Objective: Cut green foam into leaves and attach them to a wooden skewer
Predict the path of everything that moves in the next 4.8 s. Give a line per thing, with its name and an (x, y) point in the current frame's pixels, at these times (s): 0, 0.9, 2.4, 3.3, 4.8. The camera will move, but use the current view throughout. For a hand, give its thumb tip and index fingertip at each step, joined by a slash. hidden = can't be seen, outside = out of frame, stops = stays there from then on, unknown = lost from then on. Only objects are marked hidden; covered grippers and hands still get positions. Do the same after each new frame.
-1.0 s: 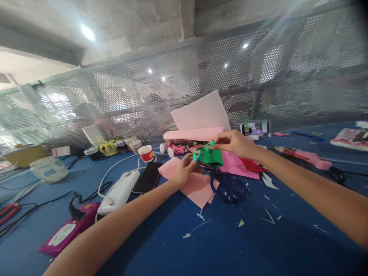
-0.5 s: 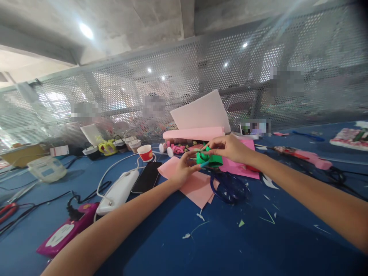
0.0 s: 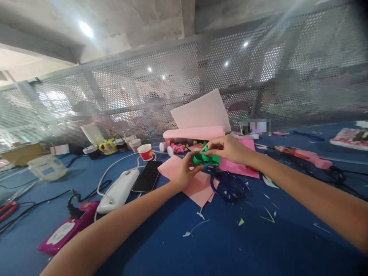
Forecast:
left hand: (206, 166)/(200, 153) (198, 162)/(204, 156) (202, 163)/(194, 152) (207, 169)/(196, 142) (207, 169)/(201, 147)
right hand: (204, 154)/(208, 155) (204, 151)/(207, 152) (206, 147)/(211, 149) (204, 155)/(207, 158) (200, 155)/(199, 158)

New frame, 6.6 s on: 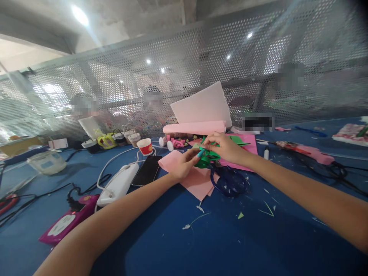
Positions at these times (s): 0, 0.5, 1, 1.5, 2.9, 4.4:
narrow green strip folded into loops: (205, 156) (202, 153) (203, 155) (201, 153) (204, 157) (197, 159)
left hand: (202, 156)/(204, 151) (205, 162)/(201, 147) (205, 169)/(203, 146) (208, 166)/(199, 139) (202, 158)/(204, 153) (197, 156)/(196, 147)
right hand: (202, 145)/(203, 150) (201, 148)/(203, 151) (204, 146)/(205, 149) (201, 148)/(202, 151) (200, 153)/(201, 155) (199, 159)/(203, 148)

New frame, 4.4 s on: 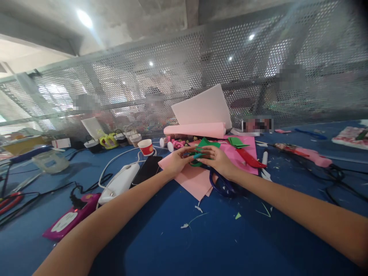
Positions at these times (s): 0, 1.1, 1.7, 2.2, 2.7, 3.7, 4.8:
left hand: (197, 157)/(196, 148) (201, 162)/(200, 147) (206, 168)/(198, 146) (201, 162)/(204, 150) (195, 156)/(200, 152) (195, 154)/(199, 150) (199, 153)/(200, 153)
right hand: (199, 160)/(202, 149) (202, 154)/(204, 150) (201, 157)/(205, 151) (201, 155)/(206, 150) (202, 153)/(207, 150) (207, 148)/(205, 151) (203, 157)/(208, 151)

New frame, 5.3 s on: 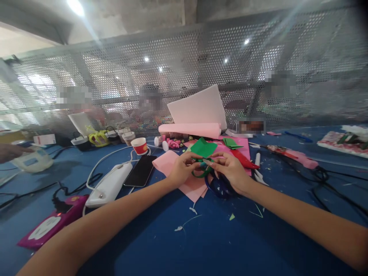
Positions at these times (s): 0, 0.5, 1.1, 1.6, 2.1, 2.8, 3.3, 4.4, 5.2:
narrow green strip folded into loops: (201, 167) (200, 168) (200, 166) (203, 162) (203, 153) (202, 153) (204, 157) (200, 160) (199, 157)
left hand: (203, 163)/(201, 159) (203, 161)/(199, 160) (200, 160)/(200, 157) (201, 161)/(200, 156) (199, 161)/(197, 145) (200, 160)/(198, 149) (202, 163)/(201, 151) (196, 155)/(188, 139) (195, 155)/(196, 145)
right hand: (208, 162)/(213, 158) (208, 161)/(212, 159) (208, 162)/(214, 157) (207, 167)/(211, 154) (208, 163)/(212, 147) (207, 166)/(208, 149) (213, 157)/(213, 157) (205, 172)/(204, 171) (213, 161)/(210, 160)

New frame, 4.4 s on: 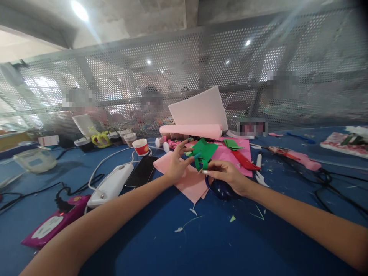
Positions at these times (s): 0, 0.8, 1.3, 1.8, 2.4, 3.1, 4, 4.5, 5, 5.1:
left hand: (197, 156)/(189, 140) (196, 156)/(197, 146) (200, 164)/(195, 144) (207, 180)/(207, 154) (204, 173)/(203, 153) (207, 173)/(196, 149) (205, 171)/(201, 153) (207, 170)/(204, 155) (201, 161)/(198, 149) (200, 160)/(197, 148)
right hand: (206, 173)/(205, 172) (214, 162)/(211, 161) (219, 160)/(215, 159) (221, 161)/(216, 162) (216, 159)/(214, 162) (219, 158)/(217, 159) (217, 158)/(216, 161) (218, 157)/(215, 160) (215, 161)/(214, 162) (215, 161)/(214, 162)

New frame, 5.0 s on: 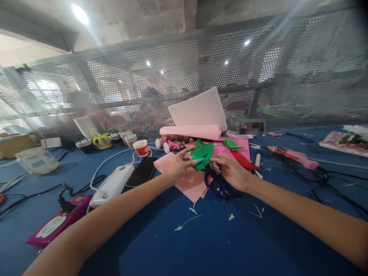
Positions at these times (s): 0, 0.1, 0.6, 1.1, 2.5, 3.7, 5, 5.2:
narrow green strip folded into loops: (202, 158) (201, 158) (200, 161) (188, 143) (206, 155) (207, 153) (202, 158) (202, 155)
left hand: (200, 161)/(198, 149) (199, 160)/(196, 148) (198, 157)/(195, 141) (185, 136)/(178, 122) (204, 159)/(200, 143) (204, 158)/(200, 146) (201, 155)/(197, 145) (199, 153)/(195, 142)
right hand: (214, 160)/(213, 162) (214, 161)/(213, 162) (213, 163)/(213, 164) (216, 161)/(216, 163) (216, 150)/(216, 154) (219, 148)/(223, 150) (209, 157)/(209, 159) (215, 153)/(211, 158)

